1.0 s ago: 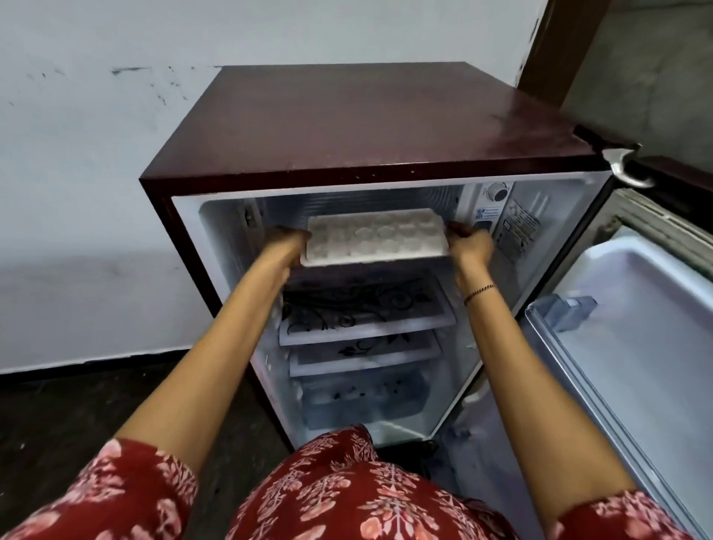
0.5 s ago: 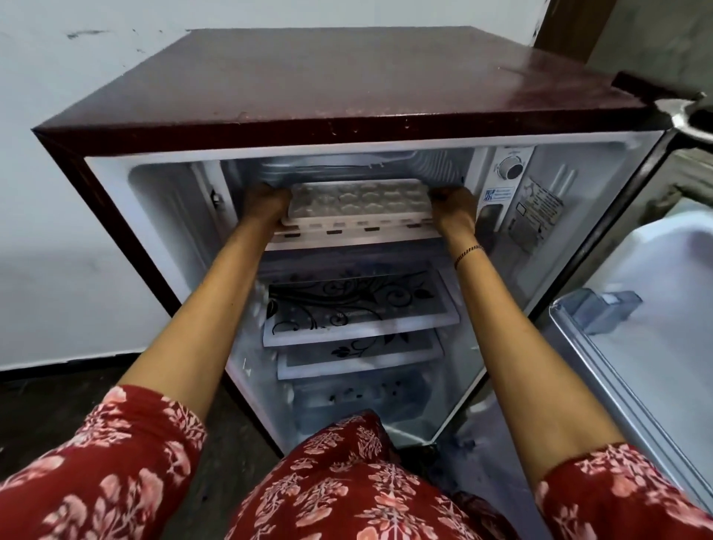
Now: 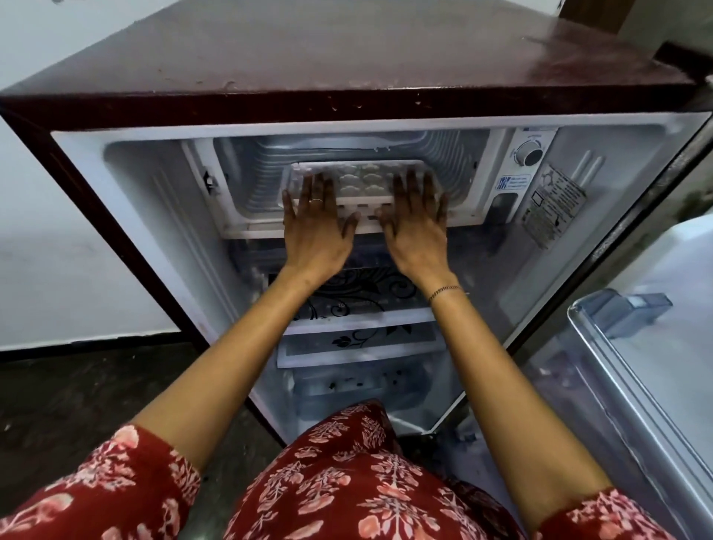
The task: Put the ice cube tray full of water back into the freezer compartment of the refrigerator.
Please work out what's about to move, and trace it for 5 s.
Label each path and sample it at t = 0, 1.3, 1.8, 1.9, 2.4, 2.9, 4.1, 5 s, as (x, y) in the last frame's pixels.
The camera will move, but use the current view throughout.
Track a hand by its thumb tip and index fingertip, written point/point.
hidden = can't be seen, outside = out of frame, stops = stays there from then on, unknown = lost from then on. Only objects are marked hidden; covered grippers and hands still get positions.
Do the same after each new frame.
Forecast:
white ice cube tray: (359, 184) (350, 167) stops
left hand: (354, 208)/(325, 173) (339, 211)/(311, 179) (350, 318)/(297, 272) (364, 351)/(301, 297) unknown
right hand: (380, 208)/(399, 173) (372, 220)/(379, 188) (391, 324)/(399, 276) (400, 363)/(408, 303) unknown

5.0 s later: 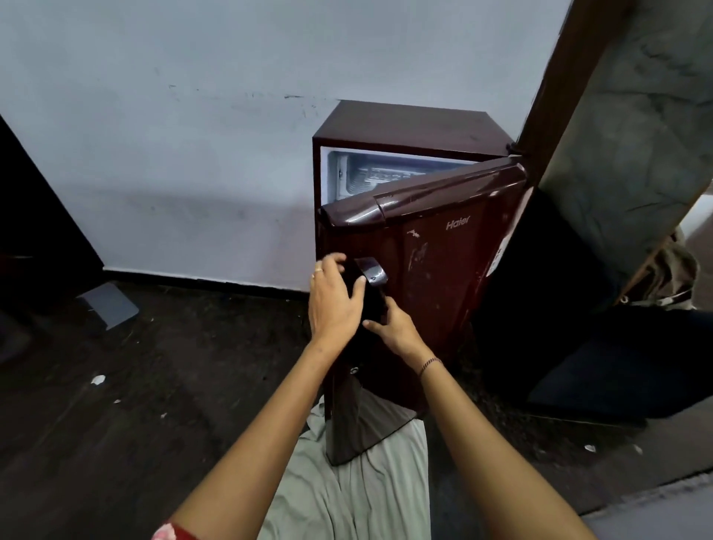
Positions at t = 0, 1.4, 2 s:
maroon refrigerator door: (418, 295) (426, 275) (429, 282)
left hand: (360, 275)/(342, 256) (327, 213)/(330, 208) (327, 218)/(323, 219)
right hand: (363, 322)/(373, 302) (318, 251)/(323, 246) (320, 251)/(327, 247)

